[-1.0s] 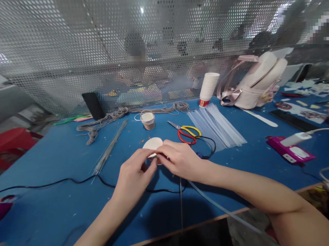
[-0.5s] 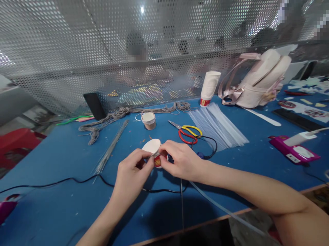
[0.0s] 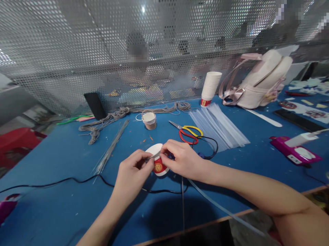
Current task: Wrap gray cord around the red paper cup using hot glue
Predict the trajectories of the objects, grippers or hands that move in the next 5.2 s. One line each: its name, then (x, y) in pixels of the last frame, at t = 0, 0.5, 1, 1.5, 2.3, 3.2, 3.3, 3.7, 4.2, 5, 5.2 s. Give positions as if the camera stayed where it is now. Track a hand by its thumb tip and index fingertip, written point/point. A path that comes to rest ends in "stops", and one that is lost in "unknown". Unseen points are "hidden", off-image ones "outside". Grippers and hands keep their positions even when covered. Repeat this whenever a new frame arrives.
red paper cup: (158, 160) (159, 162) (158, 162) (154, 156) (150, 152) (150, 151) (149, 151) (151, 151) stops
gray cord strand: (183, 193) (183, 192) (183, 193) (182, 194) (158, 189) stops
blue hot glue gun: (200, 156) (200, 156) (200, 156) (200, 156) (180, 164) (180, 171) (178, 172) (176, 173) (176, 174) (180, 170) (178, 173)
left hand: (152, 159)/(155, 163) (153, 160)/(155, 163) (153, 160)/(156, 160) (151, 158)/(152, 160) (142, 155)/(142, 156) (144, 158)/(144, 155) (144, 157)/(144, 155) (147, 158)/(148, 158) stops
right hand: (162, 154)/(163, 158) (163, 155)/(164, 159) (162, 156)/(163, 158) (159, 164)/(159, 165) (194, 171)/(182, 162) (176, 180)/(175, 174) (174, 181)/(175, 176) (175, 181)/(175, 179) (174, 181)/(176, 179) (176, 178)/(180, 177) (176, 181)/(178, 180)

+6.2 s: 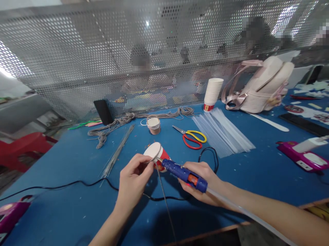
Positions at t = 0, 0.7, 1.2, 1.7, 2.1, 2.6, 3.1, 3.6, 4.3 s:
blue hot glue gun: (185, 175) (186, 174) (184, 178) (187, 171) (188, 172) (188, 172) stops
right hand: (181, 183)/(184, 184) (183, 182)/(186, 182) (182, 185)/(185, 185) (182, 178)/(189, 182) (183, 179)/(190, 182) (183, 177)/(192, 182) (184, 177)/(193, 182) stops

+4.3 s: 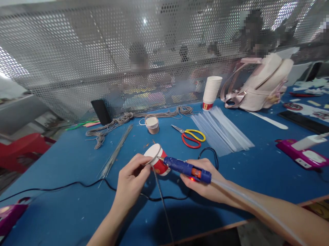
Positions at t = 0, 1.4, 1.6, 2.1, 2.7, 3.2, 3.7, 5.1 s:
red paper cup: (158, 159) (154, 150) (153, 150) (156, 156) (160, 163) (161, 164) (161, 166) (156, 158)
gray cord strand: (161, 193) (159, 194) (162, 196) (170, 197) (171, 197) (171, 196) (170, 196) (173, 193)
blue hot glue gun: (187, 169) (199, 161) stops
left hand: (151, 164)/(157, 163) (150, 161)/(151, 160) (150, 162)/(152, 159) (155, 164)/(157, 163) (154, 163)/(157, 164) (152, 164)/(157, 162) (153, 164)/(158, 165) (127, 150)/(132, 149)
right hand: (182, 177)/(193, 181) (160, 172)/(156, 169) (152, 172)/(150, 170) (160, 161)/(159, 163) (163, 158)/(164, 160) (163, 158)/(164, 160) (163, 159)/(165, 159) (163, 155)/(163, 152)

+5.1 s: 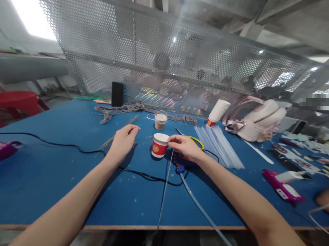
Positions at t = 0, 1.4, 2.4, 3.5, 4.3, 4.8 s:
red paper cup: (160, 146) (165, 148) (166, 152) (167, 142) (165, 142) (167, 132)
gray cord strand: (167, 182) (168, 181) (170, 181) (163, 175) (160, 174) (163, 168)
blue hot glue gun: (179, 165) (179, 165) (179, 165) (178, 161) (197, 143) (188, 146)
left hand: (138, 130)/(141, 132) (167, 144)/(165, 143) (164, 149)/(163, 151) (160, 146)/(159, 146) (158, 144)/(157, 146) (162, 131)/(162, 131)
right hand: (168, 144)/(167, 144) (168, 146)/(166, 147) (166, 150)/(164, 153) (188, 169)/(182, 162) (195, 150)/(190, 150) (185, 154)/(182, 151)

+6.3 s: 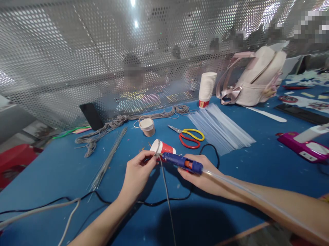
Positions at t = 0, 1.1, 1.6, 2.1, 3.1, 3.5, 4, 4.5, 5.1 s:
red paper cup: (163, 149) (163, 150) (164, 150) (164, 150) (164, 151) (164, 152) (164, 152) (165, 151) (154, 145)
gray cord strand: (167, 189) (168, 190) (167, 190) (167, 190) (166, 189) (165, 188) (165, 188) (165, 189) (156, 184)
left hand: (158, 157)/(159, 156) (158, 157)/(159, 158) (158, 158)/(159, 158) (158, 158)/(158, 159) (158, 158)/(160, 156) (157, 158)/(160, 156) (157, 158)/(160, 157) (158, 158)/(160, 156) (146, 151)/(149, 146)
right hand: (180, 170)/(184, 172) (182, 171)/(185, 173) (182, 171)/(184, 173) (182, 172)/(185, 174) (183, 169)/(188, 173) (184, 168)/(187, 172) (183, 167)/(188, 172) (183, 171)/(187, 175) (195, 169)/(190, 164)

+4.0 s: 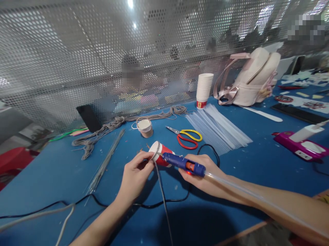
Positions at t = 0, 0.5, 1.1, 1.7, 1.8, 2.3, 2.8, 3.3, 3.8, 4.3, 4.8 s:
red paper cup: (161, 154) (162, 152) (152, 146) (155, 146) (156, 147) (158, 156) (162, 160) stops
gray cord strand: (162, 190) (163, 191) (153, 186) (160, 189) (159, 190) (188, 193) stops
blue hot glue gun: (185, 164) (183, 166) (184, 164) (201, 159) (201, 159) hidden hidden hidden hidden hidden hidden
left hand: (155, 160)/(157, 158) (155, 160)/(158, 158) (143, 152)/(147, 148) (148, 157)/(150, 152) (149, 158)/(151, 153) (154, 160)/(157, 158) (155, 161)/(160, 160) (154, 161)/(158, 162) (155, 162)/(157, 164) stops
right hand: (181, 169)/(185, 174) (181, 172)/(185, 176) (193, 170)/(187, 165) (156, 172)/(155, 168) (151, 173)/(151, 169) (161, 154)/(159, 158) (160, 151)/(161, 157) (160, 158)/(158, 160) (162, 156)/(162, 160) stops

